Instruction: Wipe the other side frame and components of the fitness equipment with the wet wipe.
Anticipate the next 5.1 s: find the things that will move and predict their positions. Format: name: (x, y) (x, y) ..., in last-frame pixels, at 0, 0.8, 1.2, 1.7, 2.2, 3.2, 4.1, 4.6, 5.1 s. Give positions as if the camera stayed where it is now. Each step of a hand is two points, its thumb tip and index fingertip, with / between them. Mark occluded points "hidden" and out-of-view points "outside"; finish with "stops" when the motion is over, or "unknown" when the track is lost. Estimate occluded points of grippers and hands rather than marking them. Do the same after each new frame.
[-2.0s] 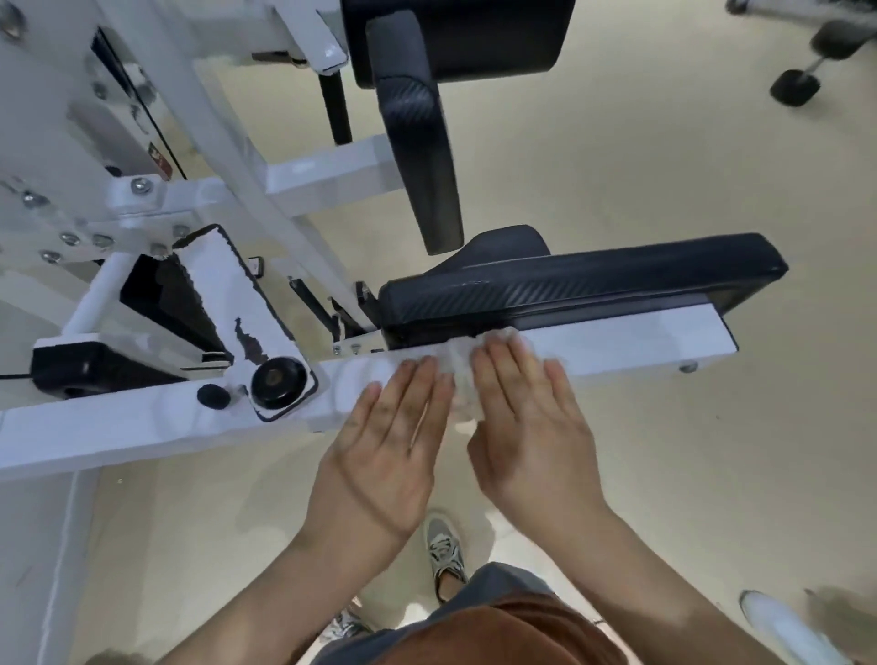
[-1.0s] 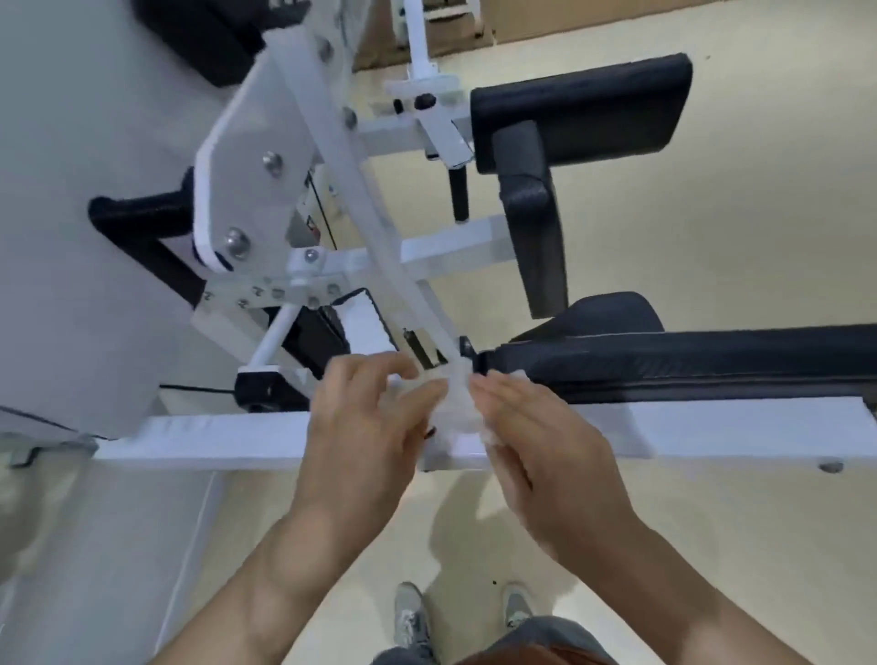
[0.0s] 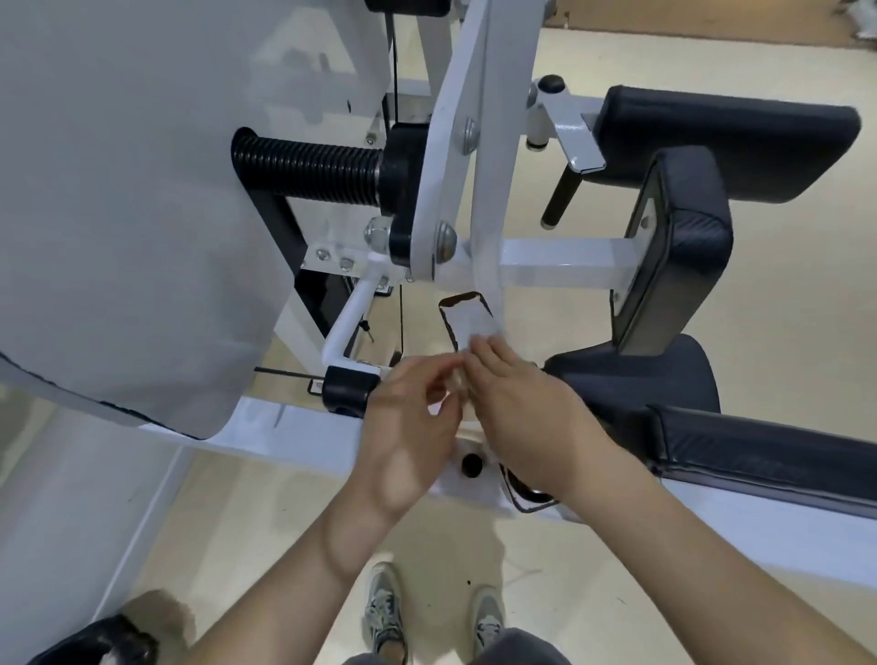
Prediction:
white wet wipe: (462, 377) (333, 443) (296, 444) (360, 465) (555, 530) (797, 565) (827, 560) (798, 533) (653, 557)
left hand: (453, 382)/(469, 358) (280, 492)/(296, 458) (224, 513)/(259, 428) (291, 511)/(317, 452) (445, 562)/(496, 504) (671, 543)/(752, 556) (706, 532)/(745, 558) (724, 537)/(729, 556) (452, 568)/(521, 574)
right hand: (494, 409)/(475, 363) (382, 494)/(364, 457) (357, 493)/(344, 443) (422, 504)/(409, 469) (622, 555)/(617, 536) (798, 544)/(865, 589) (848, 555)/outside (832, 538)/(853, 585) (648, 557)/(673, 502)

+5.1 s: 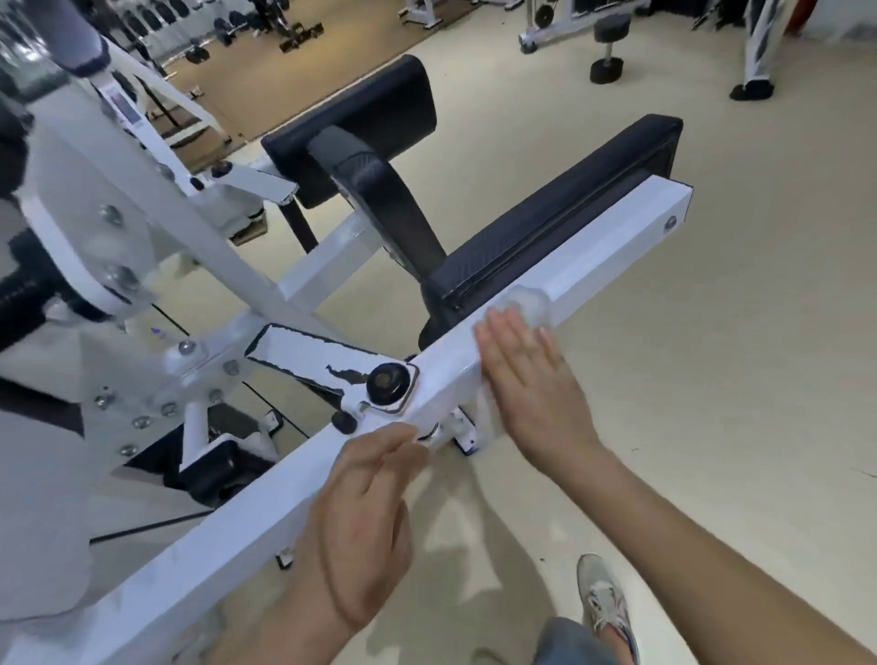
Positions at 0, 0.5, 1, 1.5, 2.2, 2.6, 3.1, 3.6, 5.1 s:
white wet wipe: (496, 357) (476, 376) (476, 357) (420, 422) (284, 496) (159, 615) (43, 659) (22, 662) outside
left hand: (377, 495)/(425, 448) (429, 477)/(462, 446) (511, 401)/(507, 388) (428, 444)/(434, 428) (323, 503)/(290, 478) outside/(124, 621) outside/(16, 624) outside/(21, 643) outside
right hand: (517, 367)/(491, 321) (472, 392)/(461, 334) (510, 360)/(459, 334) (491, 398)/(434, 390) (388, 519)/(344, 506) (275, 596)/(219, 587) outside/(73, 659) outside outside

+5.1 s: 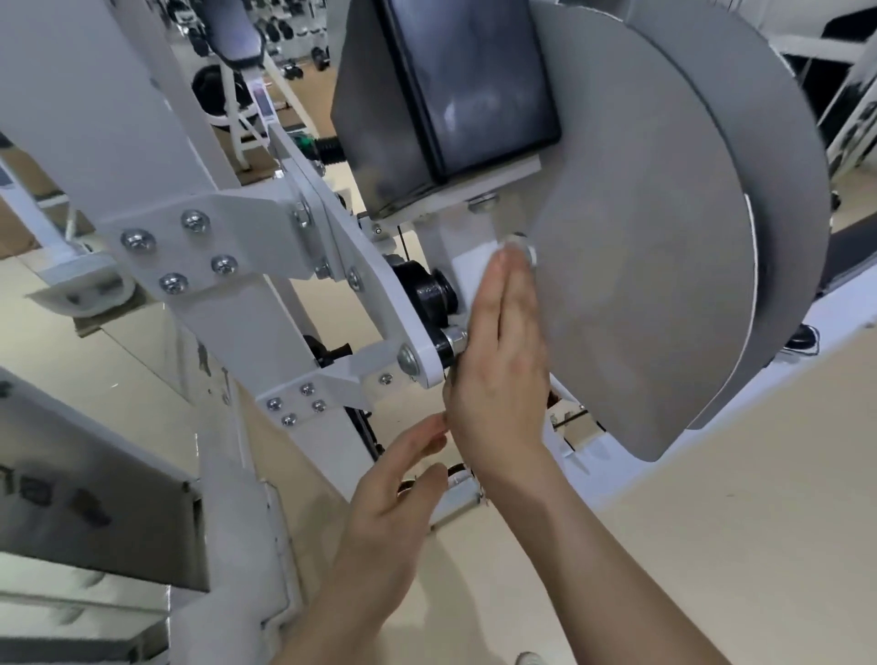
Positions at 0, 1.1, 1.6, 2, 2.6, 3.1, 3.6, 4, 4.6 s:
white wet wipe: (518, 252) (515, 485) (548, 541) (528, 524) (621, 444) (693, 380) (737, 411) (732, 395) (644, 492)
left hand: (445, 471)/(456, 418) (474, 483)/(506, 453) (513, 567)/(527, 563) (525, 604)/(550, 576) (585, 618)/(597, 554) (673, 501)/(690, 449) (738, 413)/(737, 416) (713, 415)/(740, 404) (608, 550)/(643, 532)
right hand: (498, 338)/(511, 259) (549, 516)/(543, 439) (581, 561)/(554, 522) (576, 558)/(541, 526) (650, 506)/(634, 442) (746, 423)/(717, 393) (722, 446)/(723, 422) (742, 404)/(733, 395) (623, 495)/(651, 477)

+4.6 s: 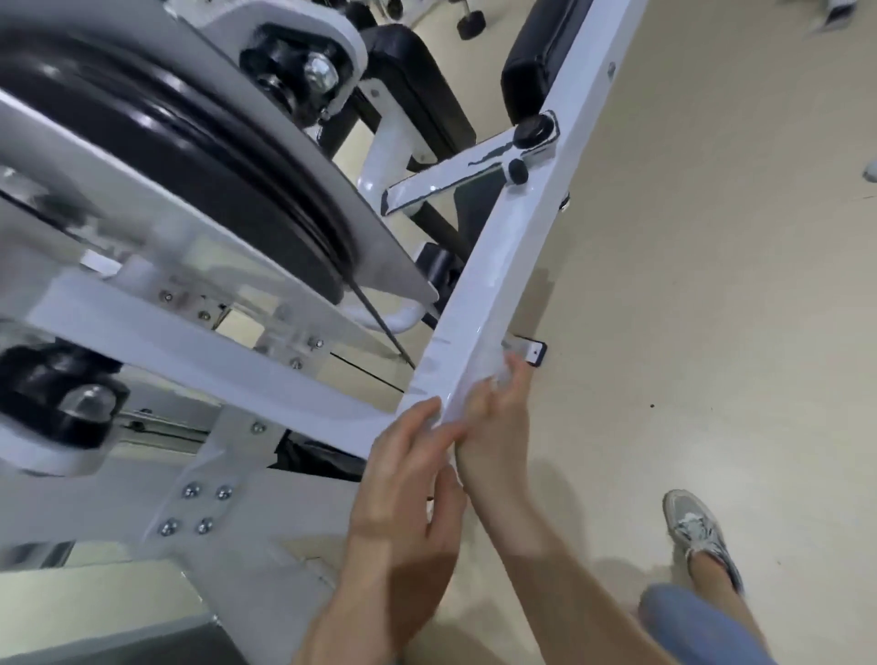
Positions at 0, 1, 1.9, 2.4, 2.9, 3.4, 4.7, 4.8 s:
white wet wipe: (491, 373) (410, 429) (87, 299) outside outside outside outside outside
left hand: (443, 466)/(468, 425) (374, 494)/(382, 436) (108, 503)/(36, 392) outside outside outside outside outside
right hand: (478, 388)/(486, 356) (457, 449)/(411, 423) (215, 396)/(129, 325) outside outside outside outside outside

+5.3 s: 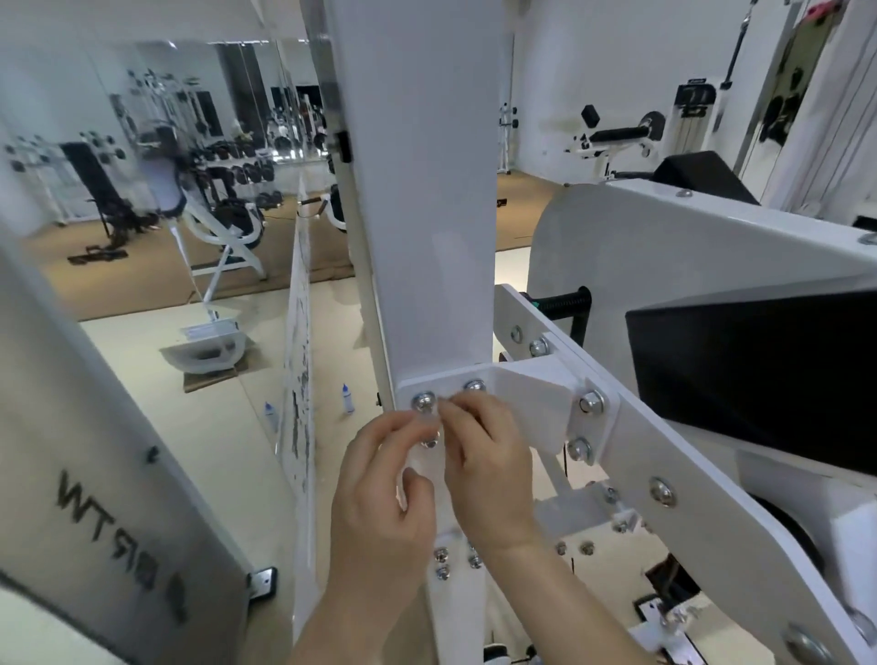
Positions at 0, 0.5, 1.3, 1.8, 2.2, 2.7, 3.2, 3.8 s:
white wet wipe: (441, 403) (419, 419) (400, 391) (455, 402) (480, 358) (426, 421) (408, 438) (428, 456)
left hand: (403, 478)/(434, 428) (391, 472)/(419, 447) (381, 431)/(407, 398) (406, 491)/(443, 463) (424, 500)/(458, 467) (422, 428)/(424, 418) (390, 449)/(399, 436) (419, 479)/(423, 455)
right hand: (451, 422)/(443, 412) (425, 429)/(418, 420) (430, 399)/(417, 388) (470, 413)/(464, 408) (497, 377)/(493, 363) (440, 431)/(422, 420) (465, 469)/(443, 441) (423, 454)/(434, 450)

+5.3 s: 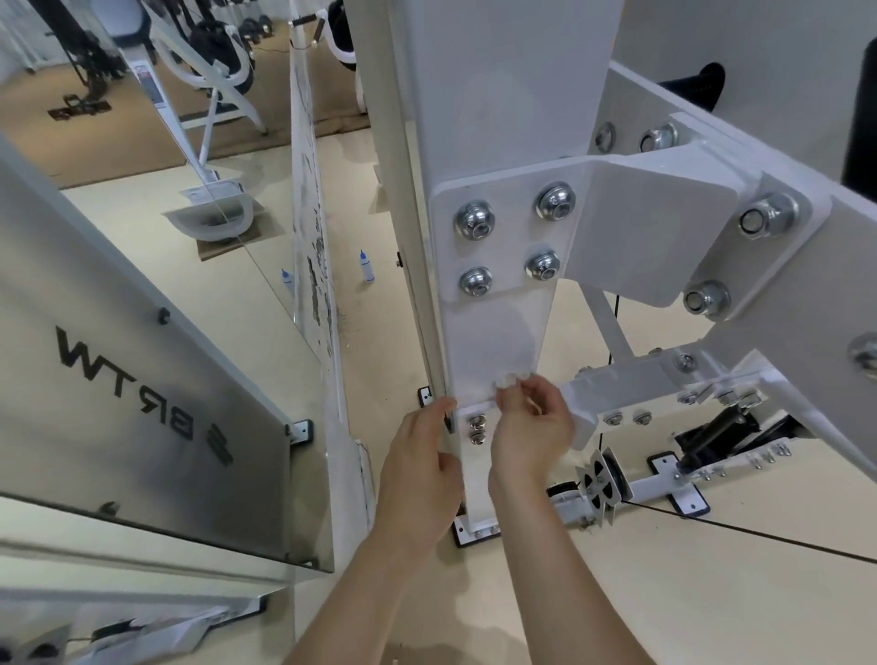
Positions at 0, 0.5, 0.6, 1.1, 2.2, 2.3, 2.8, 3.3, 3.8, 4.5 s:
white wet wipe: (508, 380) (447, 405) (465, 403) (548, 412) (564, 438) (577, 439) (555, 414) (609, 372) (550, 406) (543, 429)
left hand: (435, 456)/(456, 398) (449, 407)/(449, 406) (463, 408)/(463, 410) (522, 445)/(537, 422) (528, 418)/(532, 431) (545, 440)/(546, 444) (531, 407)/(539, 413) (509, 429)/(529, 434) (480, 435)/(506, 434) (538, 441)/(523, 435)
right hand: (500, 373)/(512, 367) (451, 419)/(436, 419) (473, 418)/(460, 409) (557, 431)/(544, 406) (625, 410)/(608, 394) (637, 401)/(619, 384) (581, 389)/(587, 359) (538, 395)/(569, 382) (550, 418)/(548, 388) (559, 445)/(557, 446)

